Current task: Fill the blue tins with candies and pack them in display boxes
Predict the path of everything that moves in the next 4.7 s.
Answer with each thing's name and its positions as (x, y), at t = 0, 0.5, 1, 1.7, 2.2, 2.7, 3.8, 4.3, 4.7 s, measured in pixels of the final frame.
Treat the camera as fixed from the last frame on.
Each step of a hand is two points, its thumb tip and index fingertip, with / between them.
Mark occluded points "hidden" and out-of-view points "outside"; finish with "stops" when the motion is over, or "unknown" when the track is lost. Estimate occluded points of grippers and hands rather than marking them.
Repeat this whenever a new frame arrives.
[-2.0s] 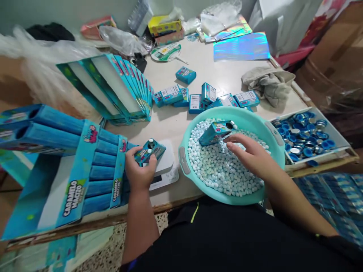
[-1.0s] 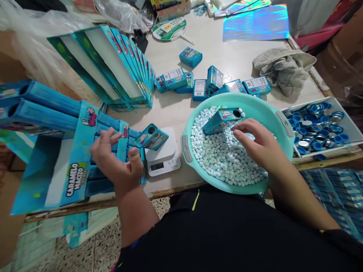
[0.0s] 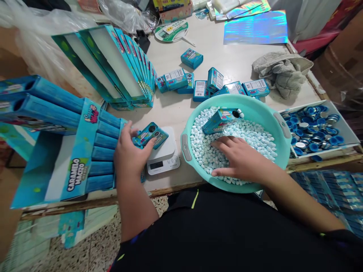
blue candy tin: (151, 137) (175, 142) (234, 148) (226, 138) (230, 145) (140, 140) (150, 143) (150, 143) (150, 140)
handful of white candies: hidden (232, 140) (268, 133) hidden hidden hidden hidden hidden hidden
left hand: (153, 139)/(131, 122) (183, 149)/(173, 137) (241, 151)/(244, 139) (231, 144)/(230, 125) (232, 150)/(233, 135) (143, 139)/(123, 132) (106, 166)/(86, 159) (139, 145)/(123, 132) (157, 139)/(124, 123)
right hand: (211, 172)/(211, 146) (226, 139)/(226, 142) (279, 113)/(263, 121) (264, 113)/(249, 117) (245, 125)/(236, 123) (221, 149)/(220, 145) (227, 155)/(222, 154) (229, 148)/(219, 151) (226, 149)/(219, 147)

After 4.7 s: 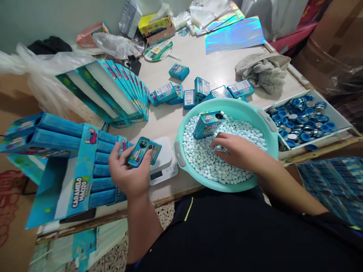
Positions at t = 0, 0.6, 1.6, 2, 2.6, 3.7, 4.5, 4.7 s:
blue candy tin: (145, 153) (169, 149) (143, 155) (143, 155) (145, 154) (150, 147) (150, 152) (150, 152)
left hand: (152, 151)/(120, 141) (170, 148)/(171, 132) (146, 153)/(136, 145) (137, 150)/(132, 145) (135, 152)/(127, 147) (157, 148)/(144, 135) (138, 151)/(126, 143) (123, 154)/(113, 147)

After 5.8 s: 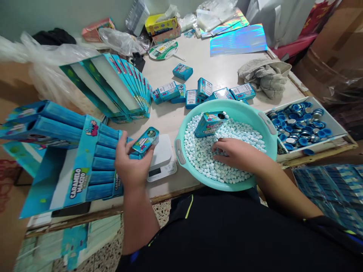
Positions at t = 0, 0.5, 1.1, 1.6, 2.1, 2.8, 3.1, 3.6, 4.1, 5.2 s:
blue candy tin: (143, 143) (159, 140) (149, 145) stops
left hand: (154, 146)/(130, 131) (166, 144)/(155, 133) (137, 151)/(119, 139) (104, 160)/(86, 151) (117, 151)/(111, 144) (198, 153)/(200, 149) (202, 153)/(205, 151) (206, 155)/(207, 153) (205, 150)/(208, 150) (219, 169)/(217, 164)

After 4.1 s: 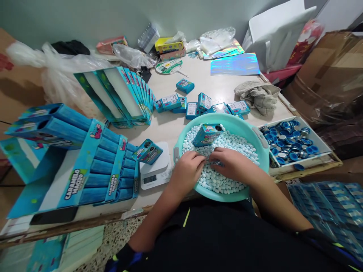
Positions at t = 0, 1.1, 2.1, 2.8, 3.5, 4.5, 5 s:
blue candy tin: (148, 153) (148, 153) (148, 153) (148, 153) (148, 153) (68, 178) outside
left hand: (203, 160)/(205, 160) (215, 179)/(213, 174) (212, 181)/(215, 183) (144, 142)/(144, 143) (214, 180)/(216, 177) (124, 161)/(118, 163) (58, 142)/(8, 142)

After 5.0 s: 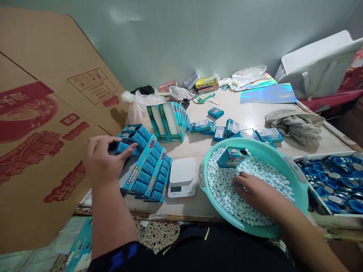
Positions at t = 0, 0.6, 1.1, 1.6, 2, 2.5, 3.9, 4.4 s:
blue candy tin: (123, 148) (127, 147) (131, 148) stops
blue candy tin: (232, 157) (232, 157) (232, 157) (232, 157) (233, 152) (229, 150) (238, 161) (243, 162)
left hand: (139, 144)/(120, 141) (139, 154)/(107, 128) unknown
right hand: (234, 185)/(234, 191) (234, 190)/(233, 188) (238, 169)/(239, 172) (246, 156)/(239, 146) (255, 153)/(247, 143) (232, 184)/(240, 173) (258, 136)/(256, 141) (260, 136)/(256, 146)

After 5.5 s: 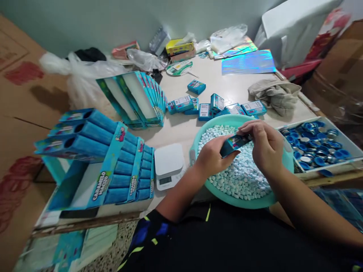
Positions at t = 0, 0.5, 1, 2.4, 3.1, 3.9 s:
blue candy tin: (235, 144) (228, 139) (158, 158) (166, 162) stops
black smartphone: hidden (69, 224) (69, 224) hidden outside outside
left hand: (239, 152)/(234, 136) (230, 149)/(224, 133) (169, 159)/(158, 157) unknown
right hand: (260, 124)/(244, 133) (248, 128)/(242, 114) (224, 162)/(218, 154) (228, 157)/(224, 153) (231, 151)/(228, 139) (226, 159)/(227, 130)

